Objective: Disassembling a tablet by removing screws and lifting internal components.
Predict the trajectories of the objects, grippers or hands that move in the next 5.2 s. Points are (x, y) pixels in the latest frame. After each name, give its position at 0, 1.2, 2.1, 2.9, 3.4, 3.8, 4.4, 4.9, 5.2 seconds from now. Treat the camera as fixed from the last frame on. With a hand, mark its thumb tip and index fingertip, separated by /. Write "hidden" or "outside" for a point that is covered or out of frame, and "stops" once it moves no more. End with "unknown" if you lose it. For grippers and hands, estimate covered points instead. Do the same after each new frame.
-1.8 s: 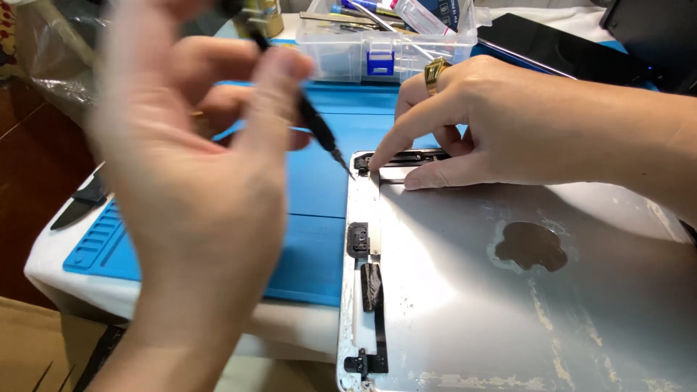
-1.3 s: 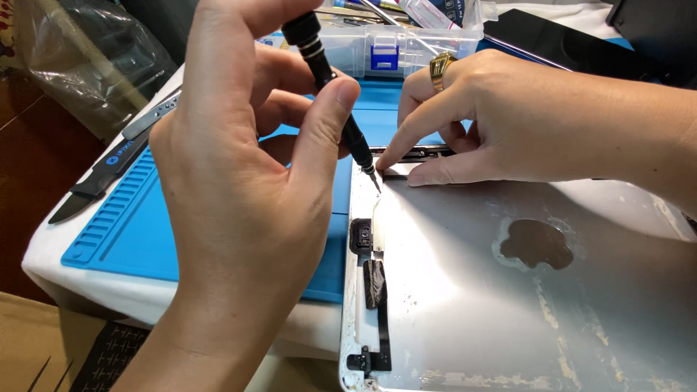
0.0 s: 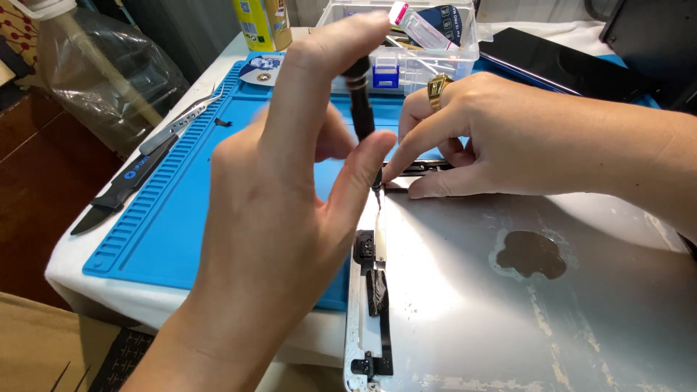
black precision screwdriver: (365, 125) (338, 116) (115, 100) (136, 104) (227, 132) (229, 132) (238, 135) (239, 135) (262, 111)
left hand: (391, 138)/(367, 15) (360, 155)/(301, 17) (134, 90)/(111, 79) (152, 94)/(131, 83) (243, 133)/(226, 121) (246, 130)/(228, 122) (260, 125)/(233, 137) (261, 124)/(232, 134) (286, 111)/(245, 74)

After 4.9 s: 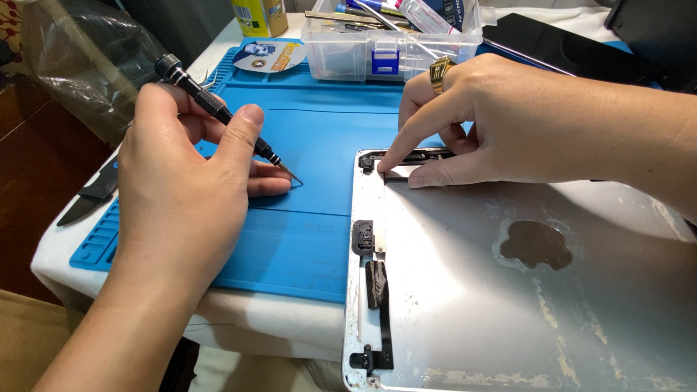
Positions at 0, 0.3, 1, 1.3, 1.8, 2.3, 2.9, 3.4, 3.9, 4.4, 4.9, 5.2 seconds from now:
black precision screwdriver: (227, 120) (250, 92) (359, 101) (324, 98) (241, 116) (235, 115) (243, 127) (243, 126) (246, 139) (246, 138) (244, 135) (242, 132)
left hand: (250, 107)/(219, 118) (278, 92)/(231, 49) (382, 126)/(328, 5) (345, 110)/(272, 5) (264, 108)/(184, 38) (251, 104)/(174, 39) (252, 115)/(184, 55) (252, 116)/(186, 53) (258, 116)/(196, 76) (255, 112)/(192, 75) (254, 112)/(189, 70) (254, 109)/(183, 63)

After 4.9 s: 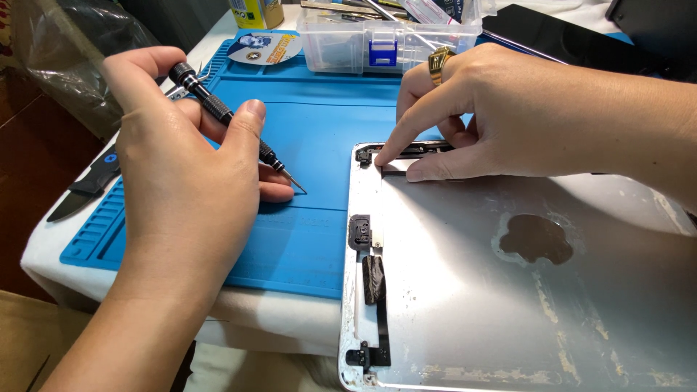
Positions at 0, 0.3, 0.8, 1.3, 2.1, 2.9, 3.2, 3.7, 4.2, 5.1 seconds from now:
black precision screwdriver: (237, 127) (235, 123) (334, 89) (348, 99) (344, 97) (325, 96) (322, 96) (321, 95) (320, 96) (339, 97)
left hand: (247, 103)/(179, 60) (247, 99)/(173, 52) (365, 97)/outside (383, 111)/outside (386, 112)/outside (340, 74)/(255, 41) (336, 73)/(251, 40) (334, 71)/(247, 37) (333, 71)/(252, 40) (365, 108)/outside
right hand: (417, 176)/(391, 170) (417, 172)/(391, 168) (418, 179)/(397, 177) (418, 181)/(401, 177) (416, 180)/(400, 180) (404, 178)/(390, 175) (399, 171)/(407, 176) (397, 170)/(407, 175) (399, 169)/(404, 175) (409, 170)/(396, 174)

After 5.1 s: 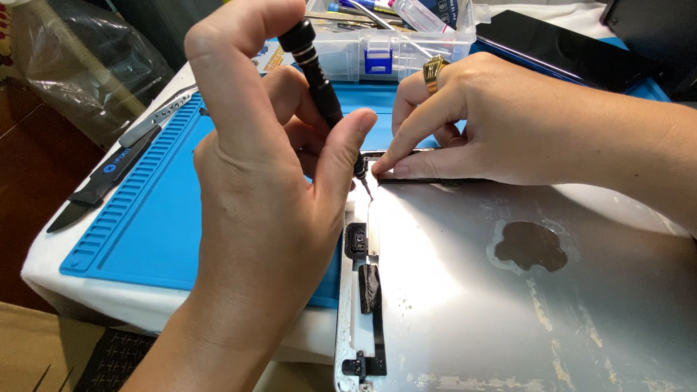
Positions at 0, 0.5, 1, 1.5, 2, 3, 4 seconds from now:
black precision screwdriver: (329, 108) (341, 110) (339, 108) (315, 103) (314, 103) (299, 82) (343, 109)
left hand: (356, 117)/(281, 12) (370, 124)/(299, 9) (366, 123)/(294, 11) (323, 82)/(245, 49) (323, 81)/(248, 45) (326, 82)/(239, 20) (368, 116)/(300, 10)

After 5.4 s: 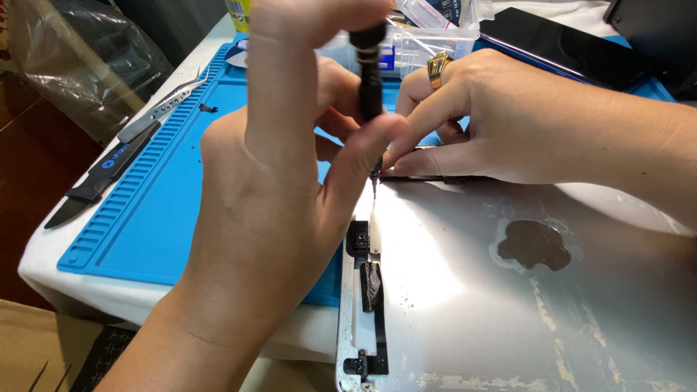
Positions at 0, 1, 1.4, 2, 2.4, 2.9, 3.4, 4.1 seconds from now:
black precision screwdriver: (371, 103) (370, 100) (365, 95) (368, 97) (188, 74) (90, 91) (284, 93) (300, 106)
left hand: (383, 109)/(312, 0) (402, 87)/outside (391, 101)/outside (400, 115)/outside (196, 62)/outside (92, 91)/(4, 11) (277, 90)/(213, 25) (297, 108)/(238, 32)
right hand: (405, 175)/(394, 176) (405, 178)/(396, 177) (405, 176)/(394, 179) (404, 178)/(395, 176) (407, 191)/(383, 196) (408, 192)/(385, 205) (396, 162)/(381, 137) (398, 158)/(409, 150)

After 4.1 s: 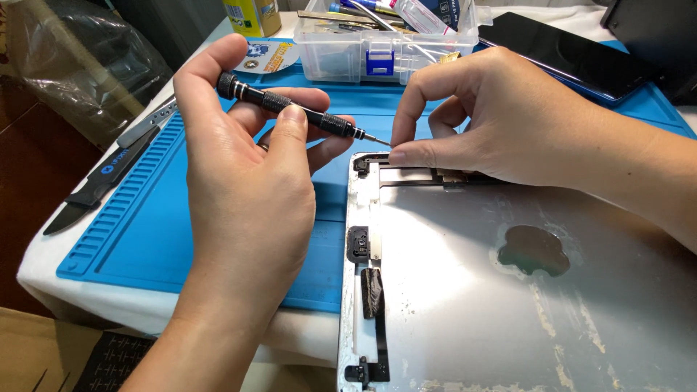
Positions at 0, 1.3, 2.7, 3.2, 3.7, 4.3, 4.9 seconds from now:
black precision screwdriver: (302, 113) (301, 111) (320, 83) (344, 90) (367, 79) (370, 76) (380, 78)
left hand: (299, 116)/(240, 39) (298, 112)/(243, 41) (327, 84)/outside (355, 100)/outside (381, 64)/outside (387, 48)/outside (386, 58)/outside
right hand: (399, 166)/(410, 158) (402, 164)/(406, 157) (405, 176)/(400, 170) (405, 177)/(390, 171) (404, 180)/(394, 176) stops

